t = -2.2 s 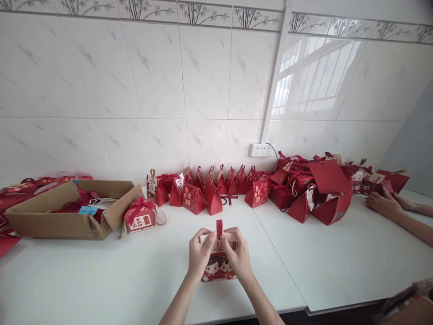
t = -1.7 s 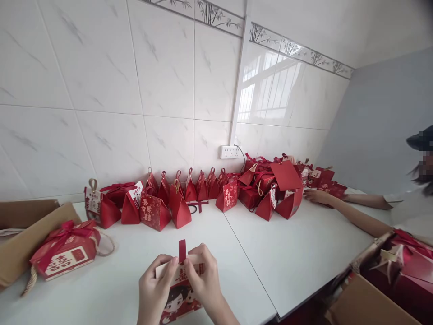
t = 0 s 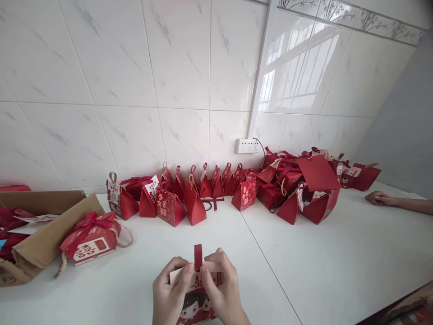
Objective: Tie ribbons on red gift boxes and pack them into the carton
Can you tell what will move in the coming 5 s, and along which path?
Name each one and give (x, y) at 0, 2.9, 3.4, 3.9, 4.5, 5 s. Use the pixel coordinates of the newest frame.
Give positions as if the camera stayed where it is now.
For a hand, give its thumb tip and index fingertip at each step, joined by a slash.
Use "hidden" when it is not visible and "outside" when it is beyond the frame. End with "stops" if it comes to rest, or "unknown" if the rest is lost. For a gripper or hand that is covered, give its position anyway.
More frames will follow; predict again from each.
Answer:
red gift box with cartoon couple and cream top: (197, 299) (198, 293) (197, 266) (198, 311) (199, 307) (199, 305)
left hand: (193, 261)/(189, 277) (208, 257)/(209, 262) (212, 259)/(210, 263) (207, 256)/(206, 267) (203, 252)/(198, 271) (14, 276)/(23, 268)

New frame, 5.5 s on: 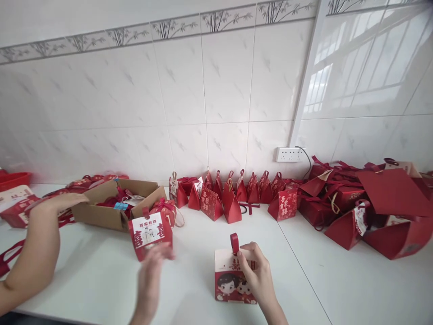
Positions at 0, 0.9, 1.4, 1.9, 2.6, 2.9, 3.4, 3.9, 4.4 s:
red gift box with cartoon couple and cream top: (235, 277) (227, 262) (230, 267) (234, 272) (239, 279) (256, 304) outside outside outside

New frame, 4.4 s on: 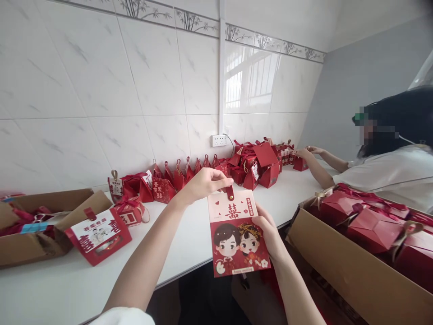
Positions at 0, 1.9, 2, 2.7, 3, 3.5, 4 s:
red gift box with cartoon couple and cream top: (238, 232) (246, 247) (214, 242) (264, 277) (312, 267) outside outside
left hand: (232, 181)/(230, 189) (194, 214)/(196, 218) (194, 214)/(195, 218) (261, 250)/(257, 246) (289, 234)/(283, 230) (416, 285)/outside (395, 282)/(424, 280)
right hand: (250, 216)/(238, 203) (217, 211)/(202, 209) (224, 216)/(215, 208) (288, 280)/(285, 257) outside/(375, 303) outside outside

